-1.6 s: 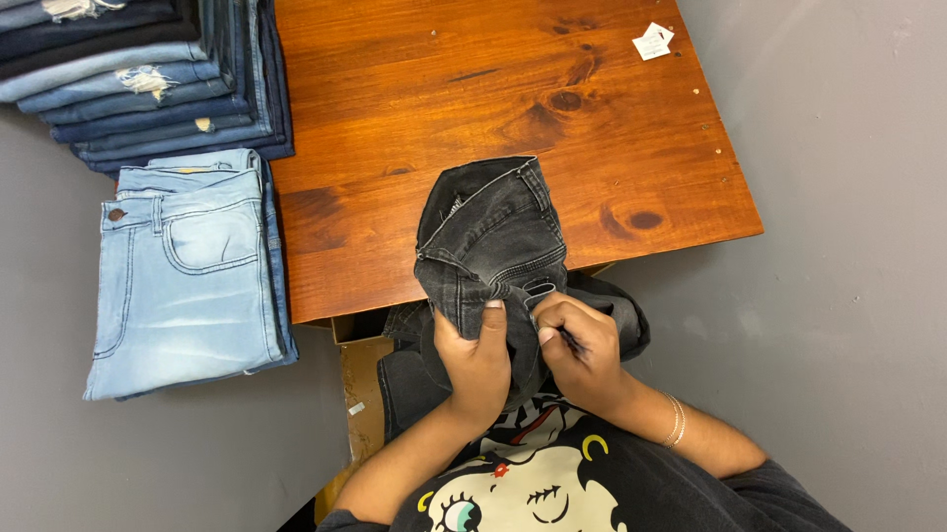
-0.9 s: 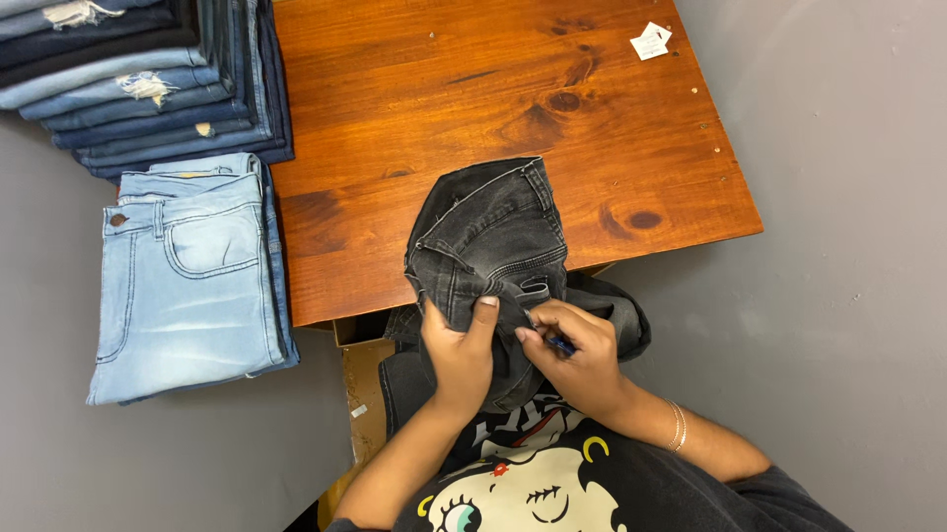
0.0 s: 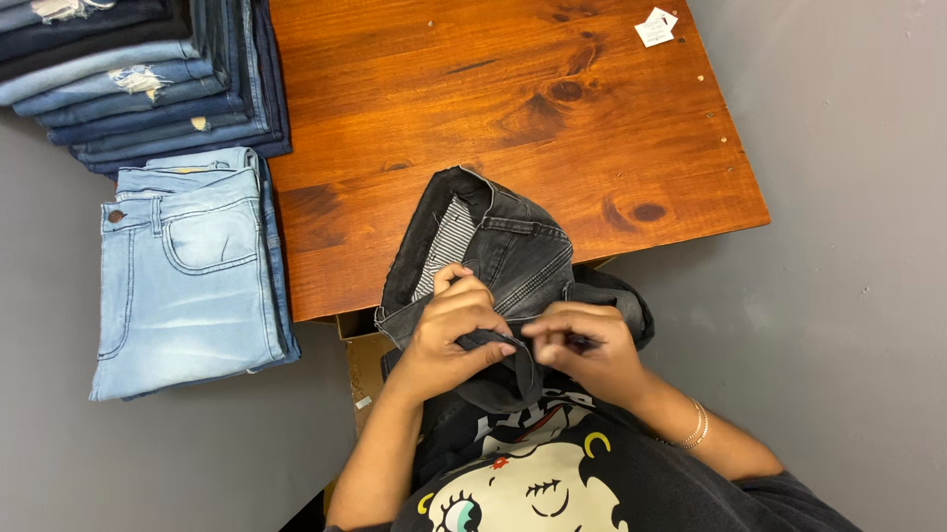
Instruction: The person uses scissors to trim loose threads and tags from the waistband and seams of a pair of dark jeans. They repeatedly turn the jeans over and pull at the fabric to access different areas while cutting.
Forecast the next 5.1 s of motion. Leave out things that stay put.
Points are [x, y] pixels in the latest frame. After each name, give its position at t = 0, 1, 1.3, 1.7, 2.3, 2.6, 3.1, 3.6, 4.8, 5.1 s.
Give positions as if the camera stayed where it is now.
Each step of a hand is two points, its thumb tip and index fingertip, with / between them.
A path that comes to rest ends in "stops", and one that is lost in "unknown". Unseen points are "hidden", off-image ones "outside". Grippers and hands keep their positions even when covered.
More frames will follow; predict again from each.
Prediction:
dark grey jeans: [503, 293] [502, 294] [502, 294] [512, 296] [495, 300] [495, 304] [493, 305] [488, 303] [481, 306] [483, 293]
blue-handled thread snips: [571, 341] [527, 335] [538, 334] [575, 406] [596, 305] [579, 302] [572, 305] [540, 332] [553, 348] [559, 360]
left hand: [520, 347]/[510, 336] [517, 334]/[503, 329] [517, 335]/[505, 329] [525, 345]/[514, 337] [425, 313]/[425, 345] [465, 311]/[471, 302] [485, 322]/[488, 311] [483, 347]/[489, 340] [351, 303]/[365, 299] [523, 349]/[516, 332]
right hand: [532, 349]/[525, 335] [531, 341]/[520, 318] [550, 340]/[533, 318] [528, 365]/[557, 390] [568, 286]/[561, 280] [554, 290]/[546, 283] [544, 293]/[537, 286] [514, 320]/[505, 317] [520, 332]/[517, 333] [524, 336]/[520, 337]

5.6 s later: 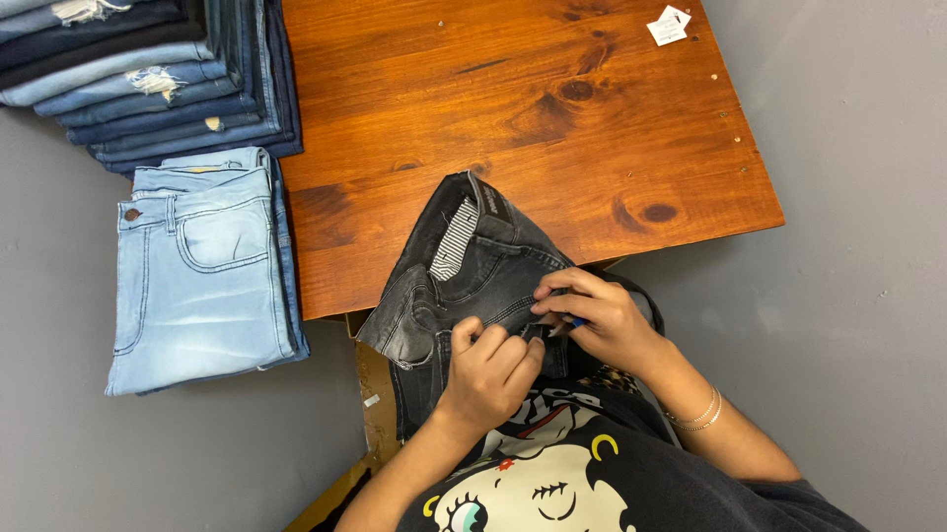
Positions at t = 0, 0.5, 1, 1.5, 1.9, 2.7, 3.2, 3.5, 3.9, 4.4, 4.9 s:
dark grey jeans: [481, 300] [477, 302] [462, 303] [467, 305] stops
blue-handled thread snips: [568, 321] [580, 307] [592, 305] [553, 313] [543, 317] [542, 317] [543, 317] [543, 319] [542, 319] [543, 319] [557, 315]
left hand: [535, 341]/[541, 348] [543, 356]/[550, 351] [551, 330]/[531, 318] [545, 329]/[543, 323] [548, 330]/[545, 329] stops
right hand: [544, 305]/[533, 305] [545, 309]/[542, 306] [544, 312]/[566, 313] [555, 315]/[541, 286] [547, 315]/[536, 298] [548, 318]/[534, 300] [548, 317]/[532, 299] [547, 317]/[532, 300] [549, 316]/[532, 299] [548, 317]/[534, 303] [558, 314]/[549, 299]

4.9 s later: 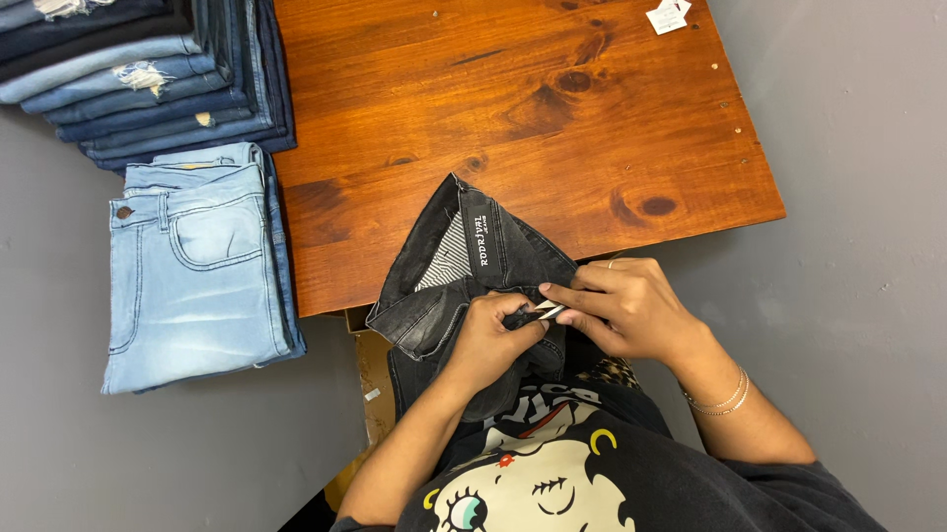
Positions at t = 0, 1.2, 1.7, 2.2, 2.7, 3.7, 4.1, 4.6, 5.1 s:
dark grey jeans: [466, 300] [485, 299] [504, 297] [511, 295] [513, 294] [510, 295] [509, 296] [524, 283] [474, 312]
blue-handled thread snips: [553, 310] [676, 311] [618, 317] [617, 323] [674, 318] [602, 320] [635, 314] [667, 306] [612, 301]
left hand: [547, 327]/[541, 328] [566, 324]/[558, 334] [597, 324]/[593, 325] [599, 321]/[591, 330] [603, 326]/[603, 324] [598, 331]/[593, 327] [598, 327]/[598, 324] [560, 318]/[551, 321] [402, 292]/[408, 306]
right hand: [554, 309]/[545, 295] [653, 309]/[640, 310] [619, 315]/[610, 314] [615, 314]/[609, 311] [667, 337]/[669, 311] [607, 325]/[603, 313] [641, 317]/[628, 300] [642, 295]/[652, 303] [588, 303]/[614, 315]

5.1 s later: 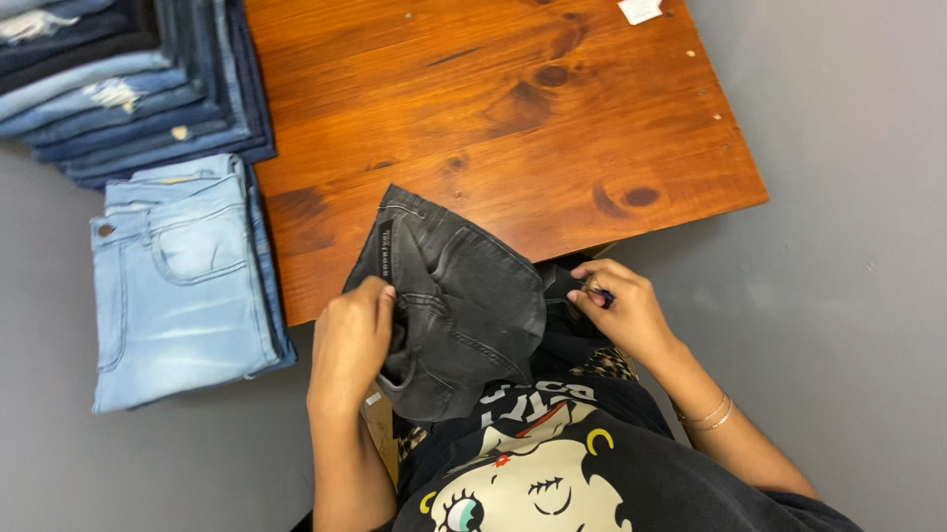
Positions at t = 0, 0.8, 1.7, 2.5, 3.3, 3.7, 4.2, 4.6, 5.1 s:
dark grey jeans: [459, 310] [461, 324] [500, 302] [503, 311] [494, 339] [494, 345] [505, 339] stops
blue-handled thread snips: [598, 294] [671, 306] [635, 275] [535, 290] [539, 344] [534, 341] [523, 297] stops
left hand: [385, 293]/[392, 307] [327, 351]/[335, 342] [481, 282]/[483, 277] [489, 296]/[500, 265] [509, 289]/[506, 297] [509, 304]/[508, 303] [520, 304]/[515, 300] stops
right hand: [574, 296]/[600, 308] [602, 309]/[645, 323] [613, 282]/[635, 292] [540, 294]/[521, 261] [517, 316]/[507, 317] [509, 323]/[502, 317] [527, 293]/[518, 278] [522, 298]/[518, 287] [525, 303]/[520, 291]

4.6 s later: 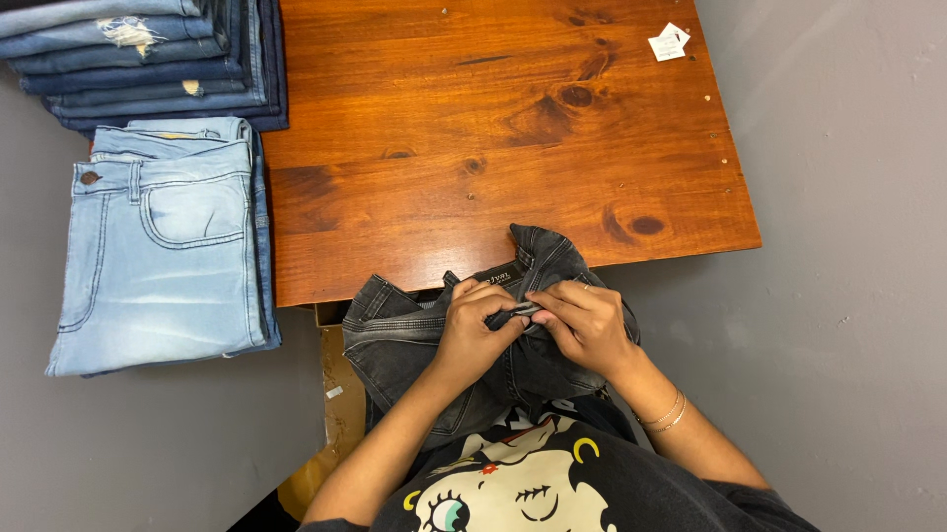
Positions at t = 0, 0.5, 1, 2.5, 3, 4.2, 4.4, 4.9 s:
dark grey jeans: [506, 352] [506, 353] [506, 358] [504, 325] [509, 323] [514, 339] stops
blue-handled thread snips: [530, 309] [531, 312] [531, 316] [542, 354] [541, 350] [542, 336] [543, 338] [590, 333]
left hand: [527, 319]/[520, 315] [528, 321]/[522, 317] [528, 322]/[523, 322] [540, 346]/[544, 347] [541, 344]/[542, 345] [541, 335]/[536, 338] stops
right hand: [533, 312]/[527, 301] [535, 317]/[529, 304] [536, 322]/[528, 307] [546, 361]/[542, 338] [545, 358]/[540, 331] [546, 342]/[538, 322] [549, 342]/[542, 326] [568, 356]/[558, 306]

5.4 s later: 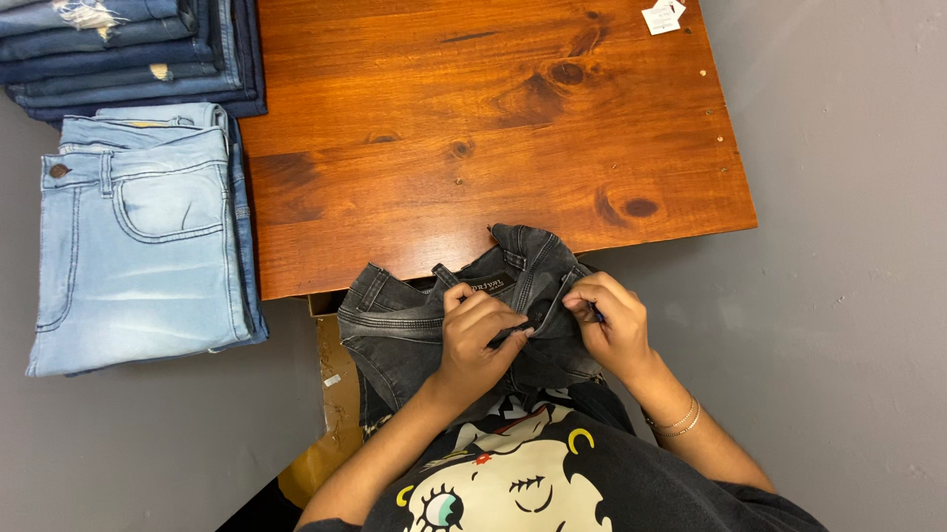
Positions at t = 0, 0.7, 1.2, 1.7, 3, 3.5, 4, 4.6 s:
dark grey jeans: [503, 328] [507, 329] [506, 330] [505, 328] [494, 322] [489, 315] [512, 344] [512, 359]
blue-handled thread snips: [595, 313] [541, 323] [534, 323] hidden [566, 293] [588, 323] [614, 357] [639, 330]
left hand: [535, 324]/[528, 322] [531, 325]/[529, 323] [528, 322]/[526, 321] [529, 324]/[528, 322] [497, 224]/[496, 225] [635, 313]/[669, 297] [591, 318]/[592, 317] [598, 353]/[584, 340]
right hand: [565, 296]/[563, 304] [552, 322]/[534, 300] [540, 321]/[528, 307] [655, 290]/[635, 296] [593, 296]/[566, 280] [575, 338]/[587, 310] [592, 343]/[599, 349] [590, 327]/[602, 325]

